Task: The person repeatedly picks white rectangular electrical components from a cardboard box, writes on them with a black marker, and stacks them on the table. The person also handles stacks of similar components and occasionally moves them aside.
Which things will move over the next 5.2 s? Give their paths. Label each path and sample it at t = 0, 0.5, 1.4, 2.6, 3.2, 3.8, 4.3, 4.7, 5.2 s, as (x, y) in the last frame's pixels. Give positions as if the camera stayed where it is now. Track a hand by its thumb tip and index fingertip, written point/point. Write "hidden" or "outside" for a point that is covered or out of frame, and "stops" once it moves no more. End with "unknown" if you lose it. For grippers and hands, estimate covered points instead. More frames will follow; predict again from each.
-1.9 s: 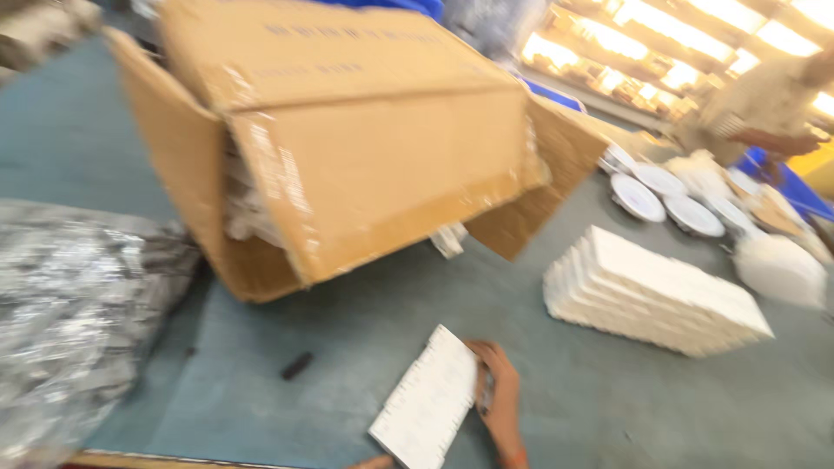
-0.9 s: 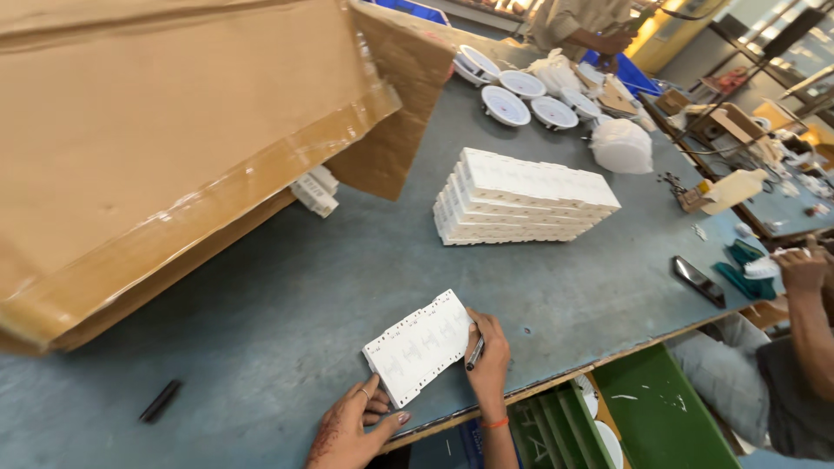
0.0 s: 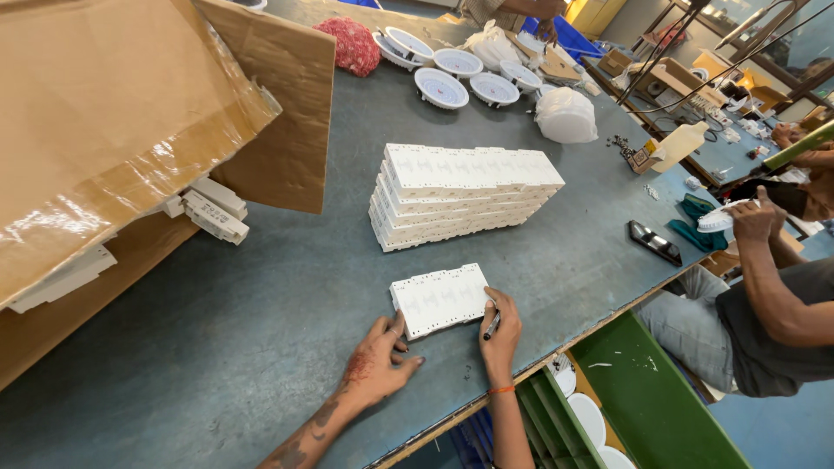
row of white rectangular components: (440, 301) (407, 323) (396, 333) (377, 354) stops
black marker: (493, 326) (485, 339) (461, 307) (365, 409) (369, 407) (376, 390) hidden hidden hidden
white rectangular component: hidden hidden hidden (101, 357) (99, 419) (173, 451) stops
white rectangular component: hidden hidden hidden hidden hidden hidden (164, 281) (197, 294) (246, 304)
left hand: (419, 362)/(402, 308) (374, 370)/(366, 332) (376, 377)/(372, 332) (128, 336)/(95, 327) (179, 390)/(131, 378) (63, 284)/(46, 232) (173, 303)/(145, 242) (275, 309)/(259, 285) (232, 313)/(247, 302)
right hand: (490, 300)/(488, 287) (474, 306)/(466, 295) (465, 298)/(445, 271) (357, 366)/(337, 350) (357, 361)/(338, 348) (362, 349)/(345, 340) (367, 323)/(355, 323) (357, 310)/(348, 309) (364, 309)/(352, 306)

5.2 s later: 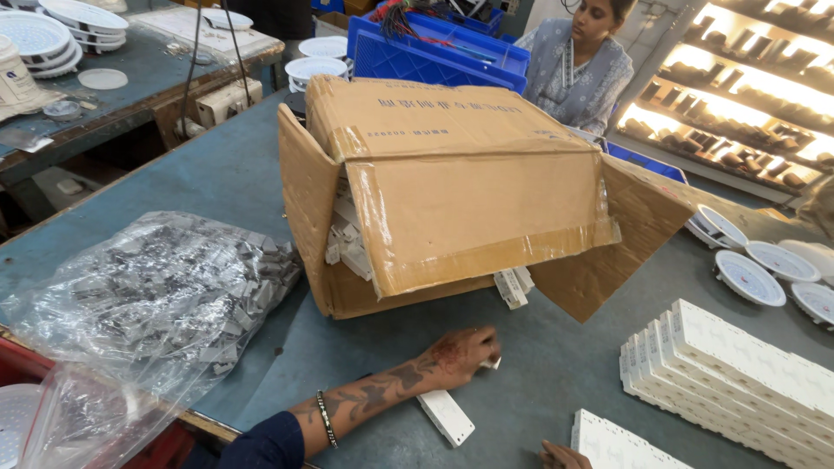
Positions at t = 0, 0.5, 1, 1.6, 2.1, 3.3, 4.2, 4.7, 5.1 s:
white rectangular component: (487, 361) (473, 370) (469, 412) (456, 411) stops
white rectangular component: hidden hidden hidden (522, 296) (509, 359) (476, 398) stops
white rectangular component: hidden hidden hidden hidden (492, 321) (492, 321) (504, 348) (503, 373) (493, 393)
left hand: (476, 360)/(492, 359) (476, 381)/(483, 348) (464, 446)/(475, 404) (500, 292)/(522, 288) (492, 348)/(505, 347) (490, 387)/(491, 369) (495, 360)/(495, 335) (523, 360)/(523, 345) (505, 390)/(495, 386)
right hand: (560, 438)/(551, 426) outside/(548, 448) (558, 468)/(545, 450) outside/(548, 449) (560, 468)/(546, 448) stops

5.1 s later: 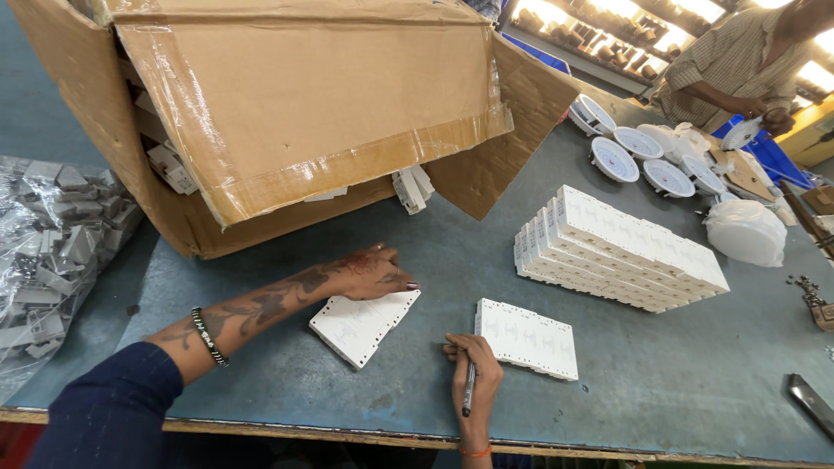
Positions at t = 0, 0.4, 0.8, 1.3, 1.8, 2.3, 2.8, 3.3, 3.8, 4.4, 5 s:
white rectangular component: hidden (421, 188) (427, 185) (450, 253) (442, 256) (407, 275) (399, 272) stops
white rectangular component: hidden hidden hidden hidden hidden hidden hidden (416, 194) (414, 235) (419, 263) (419, 243)
left hand: (413, 291)/(405, 289) (416, 210)/(424, 193) (429, 210)/(419, 210) (433, 247)/(441, 244) (434, 265)/(447, 239) (413, 286)/(416, 265) (424, 193)/(445, 182) (405, 190)/(415, 190) (397, 220)/(406, 211) (437, 265)/(449, 254) (403, 245)/(422, 231)

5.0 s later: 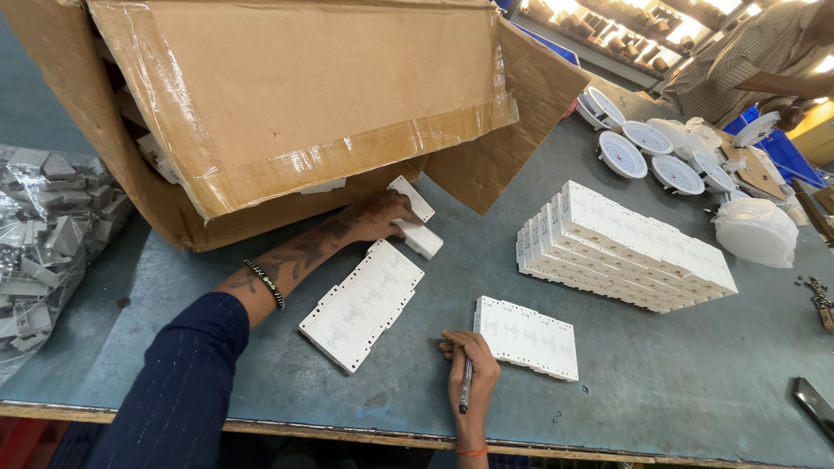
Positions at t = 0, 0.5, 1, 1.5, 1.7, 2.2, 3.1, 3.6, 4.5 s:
black marker: (465, 386) (466, 386) (465, 386) (464, 386) (463, 386) (467, 382) (468, 382) (461, 355) (431, 323)
white rectangular component: (331, 344) (331, 344) (331, 344) (331, 344) (331, 344) (331, 344) (331, 344) (331, 344) (319, 384)
white rectangular component: (348, 323) (348, 323) (348, 323) (348, 323) (348, 323) (348, 323) (348, 323) (348, 323) (328, 361)
white rectangular component: (364, 304) (364, 304) (364, 304) (364, 304) (364, 304) (364, 304) (364, 304) (364, 304) (347, 339)
white rectangular component: (380, 284) (380, 284) (380, 284) (380, 284) (380, 284) (380, 284) (380, 284) (380, 284) (363, 316)
white rectangular component: (395, 264) (395, 264) (395, 264) (395, 264) (395, 264) (395, 264) (395, 264) (395, 264) (380, 294)
white rectangular component: (418, 237) (399, 227) (399, 227) (399, 227) (403, 234) (416, 243) (405, 238) stops
white rectangular component: (412, 198) (418, 202) (430, 192) (419, 211) (415, 217) (426, 230) (417, 222) stops
left hand: (403, 239)/(422, 225) (394, 218)/(409, 210) (437, 194)/(430, 185) (415, 219)/(427, 201) (412, 236)/(418, 206) (416, 260)/(428, 215) (409, 299)/(408, 263) (356, 248)/(379, 235) (345, 359)/(370, 267)
right hand: (460, 344)/(447, 333) (460, 344)/(446, 332) (461, 345)/(449, 334) (460, 345)/(446, 332) (459, 345)/(445, 333) (461, 343)/(448, 331) (462, 342)/(449, 333) (451, 318)/(454, 300) (420, 290)/(420, 278)

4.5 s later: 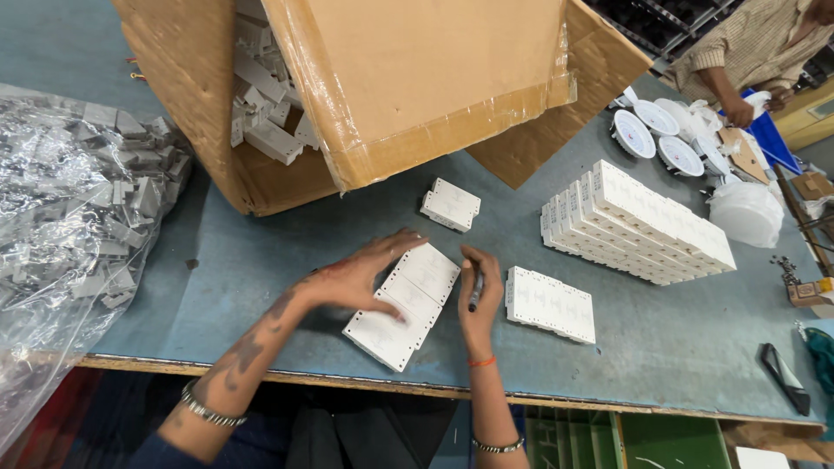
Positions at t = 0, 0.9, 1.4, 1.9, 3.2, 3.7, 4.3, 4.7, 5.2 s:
black marker: (476, 290) (491, 327) (473, 350) (484, 335) (445, 351) stops
white rectangular component: (377, 344) (389, 351) (399, 355) stops
white rectangular component: (391, 323) (398, 329) (406, 331) stops
left hand: (401, 322)/(423, 238) (370, 369)/(388, 266) (393, 372)/(372, 263) (378, 310)/(374, 255) (392, 359)/(411, 317) stops
right hand: (467, 260)/(465, 249) (467, 284)/(451, 270) (464, 311)/(442, 301) (488, 303)/(472, 286) (390, 346)/(393, 342) (392, 345)/(396, 343) (396, 342)/(397, 339) stops

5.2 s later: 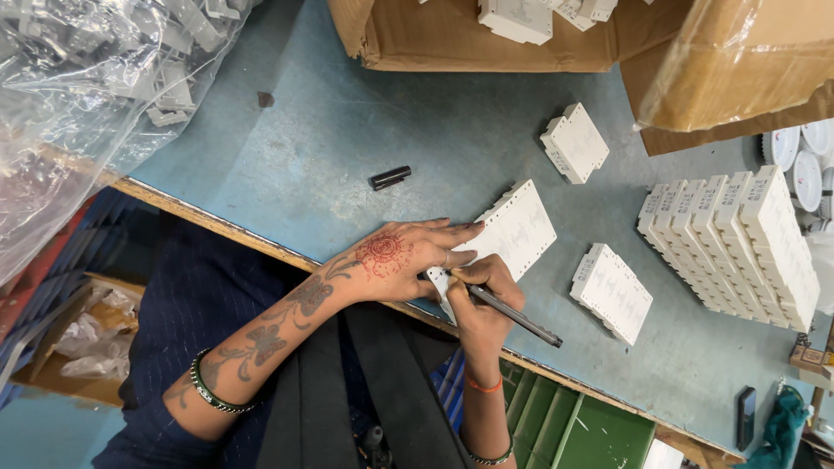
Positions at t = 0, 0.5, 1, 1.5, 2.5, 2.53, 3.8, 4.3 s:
black marker: (509, 313) (529, 308) (524, 294) (522, 294) (524, 291) (524, 291) (545, 271) (538, 273)
left hand: (433, 294)/(474, 257) (437, 292)/(473, 249) (431, 294)/(470, 244) (429, 295)/(467, 247) (428, 293)/(474, 240) (430, 294)/(474, 240) (436, 291)/(482, 226) (432, 296)/(479, 224)
right hand: (455, 279)/(459, 280) (473, 279)/(475, 279) (473, 268)/(476, 270) (473, 266)/(476, 268) (475, 262)/(478, 264) (475, 262)/(478, 264) (500, 247)/(500, 248) (491, 246)/(496, 249)

